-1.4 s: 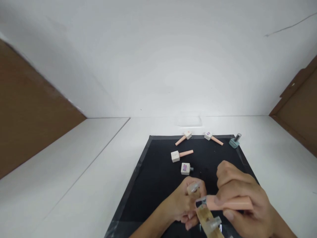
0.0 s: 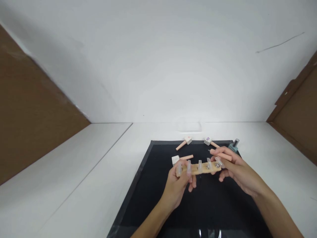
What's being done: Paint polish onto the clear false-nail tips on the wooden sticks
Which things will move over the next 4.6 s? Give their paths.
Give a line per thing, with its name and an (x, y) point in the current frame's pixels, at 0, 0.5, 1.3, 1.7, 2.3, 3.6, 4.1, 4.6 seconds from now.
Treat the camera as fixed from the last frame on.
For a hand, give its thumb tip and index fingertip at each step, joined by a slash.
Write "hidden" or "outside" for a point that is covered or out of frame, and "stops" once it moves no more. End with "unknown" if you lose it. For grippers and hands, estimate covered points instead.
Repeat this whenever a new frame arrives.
wooden stand with clear nail tips: (200, 169) (190, 175) (202, 187) (195, 185) (191, 181) (190, 179) (193, 182) (201, 188)
peach-handled nail polish brush: (221, 155) (214, 158) (222, 170) (218, 175) (210, 176) (204, 179) (224, 165) (223, 177)
left hand: (195, 168)/(190, 169) (194, 174)/(191, 175) (205, 188)/(200, 193) (200, 183)/(194, 189) (193, 176)/(190, 181) (193, 174)/(189, 181) (196, 178)/(191, 186) (206, 195)/(201, 196)
right hand: (217, 155)/(213, 154) (210, 158)/(208, 158) (220, 172)/(218, 177) (213, 180)/(213, 176) (210, 178)/(201, 177) (205, 187)/(191, 185) (221, 169)/(219, 164) (225, 173)/(224, 186)

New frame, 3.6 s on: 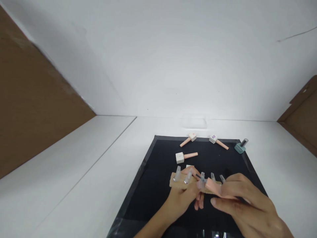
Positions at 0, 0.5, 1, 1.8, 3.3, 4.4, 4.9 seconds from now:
wooden stand with clear nail tips: (199, 184) (202, 188) (211, 195) (211, 196) (197, 185) (208, 193) (208, 195)
peach-handled nail polish brush: (220, 190) (244, 175) (243, 190) (237, 188) (217, 191) (242, 187) (237, 188)
left hand: (203, 180)/(197, 186) (207, 184)/(200, 191) (216, 202)/(211, 204) (218, 201)/(212, 204) (202, 181)/(195, 186) (215, 196)/(208, 201) (214, 198)/(210, 204)
right hand: (220, 199)/(206, 199) (239, 178)/(239, 174) (247, 187)/(243, 200) (235, 191)/(232, 192) (226, 194)/(208, 197) (238, 186)/(239, 200) (233, 189)/(235, 200)

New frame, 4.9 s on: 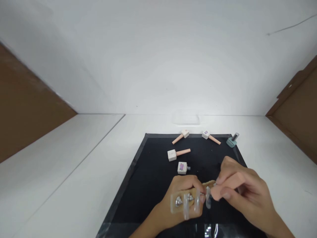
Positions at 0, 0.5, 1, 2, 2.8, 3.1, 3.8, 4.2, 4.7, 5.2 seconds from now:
wooden stand with clear nail tips: (198, 194) (200, 194) (199, 193) (200, 192) (200, 192) (200, 192) (200, 196) (198, 197) (192, 193) (191, 191)
peach-handled nail polish brush: (226, 186) (231, 191) (227, 181) (227, 180) (222, 181) (221, 183) (223, 177) (229, 174) (219, 181) (216, 184)
left hand: (204, 197)/(200, 204) (204, 198)/(203, 201) (207, 202)/(203, 200) (212, 203)/(207, 200) (210, 200)/(206, 202) (213, 202)/(206, 201) (204, 201)/(198, 203) (205, 200)/(197, 200) (194, 192)/(190, 192) (196, 191)/(191, 191)
right hand: (222, 189)/(224, 199) (215, 190)/(220, 193) (215, 178)/(220, 187) (214, 177)/(223, 191) (214, 177)/(224, 197) (213, 178)/(223, 197) (214, 175)/(222, 189) (223, 173)/(223, 184) (213, 184)/(210, 177) (212, 185)/(206, 184)

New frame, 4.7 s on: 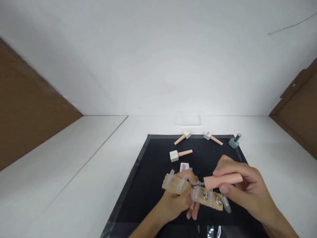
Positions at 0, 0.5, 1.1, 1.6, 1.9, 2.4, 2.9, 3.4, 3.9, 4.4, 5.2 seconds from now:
peach-handled nail polish brush: (221, 180) (218, 183) (221, 184) (232, 178) (236, 192) (241, 192) (243, 198) (234, 198) (236, 201) (241, 198) (241, 204)
left hand: (196, 192)/(192, 192) (198, 191)/(194, 191) (198, 187)/(194, 189) (207, 201)/(200, 202) (208, 199)/(199, 198) (206, 201)/(199, 194) (209, 200)/(199, 195) (210, 202)/(198, 194) (210, 200)/(198, 195) (208, 199)/(199, 198) (207, 197)/(198, 198)
right hand: (215, 184)/(213, 177) (214, 185)/(208, 184) (219, 183)/(212, 187) (231, 181)/(225, 183) (223, 190)/(226, 196) (238, 198)/(227, 196) (238, 196)/(230, 205) (237, 199)/(226, 202) (236, 202)/(230, 204) (229, 189)/(233, 200) (228, 199)/(229, 207)

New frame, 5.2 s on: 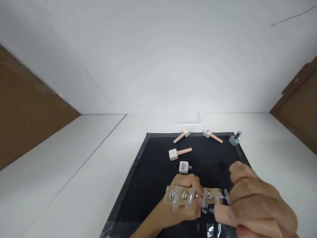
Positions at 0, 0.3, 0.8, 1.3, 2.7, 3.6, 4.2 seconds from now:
wooden stand with clear nail tips: (197, 196) (197, 199) (198, 200) (198, 200) (197, 206) (197, 207) (198, 208)
peach-handled nail polish brush: (244, 221) (243, 212) (246, 196) (243, 193) (236, 199) (231, 212) (232, 211)
left hand: (206, 203)/(196, 204) (205, 207)/(198, 208) (206, 207)/(199, 210) (205, 206)/(200, 211) (198, 205)/(198, 207) (203, 200)/(198, 204) (202, 209)/(197, 203)
right hand: (228, 214)/(230, 223) (226, 203)/(231, 209) (229, 188)/(235, 202) (226, 187)/(230, 200) (233, 200)/(224, 202) (218, 210)/(219, 217) (225, 217)/(217, 214)

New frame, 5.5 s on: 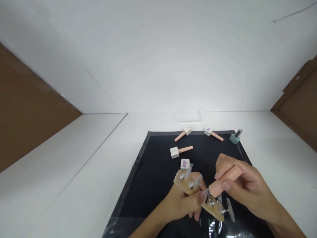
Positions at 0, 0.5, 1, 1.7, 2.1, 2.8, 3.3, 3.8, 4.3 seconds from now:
wooden stand with clear nail tips: (202, 196) (202, 196) (201, 197) (196, 194) (197, 193) (196, 191) (196, 191) (196, 193) (200, 192)
peach-handled nail polish brush: (224, 182) (225, 184) (219, 181) (234, 182) (233, 187) (232, 187) (230, 182) stops
left hand: (213, 194)/(201, 198) (211, 192)/(201, 198) (214, 199)/(201, 200) (200, 189)/(196, 193) (201, 189)/(197, 192) (197, 188)/(196, 191) (200, 187)/(197, 190) (200, 189)/(197, 194) (202, 188)/(199, 192)
right hand: (220, 181)/(217, 187) (219, 185)/(219, 185) (215, 174)/(220, 187) (232, 187)/(223, 181) (232, 192)/(222, 186) (230, 191)/(221, 184) (229, 184)/(220, 181) (227, 179)/(223, 182) (226, 186)/(219, 185)

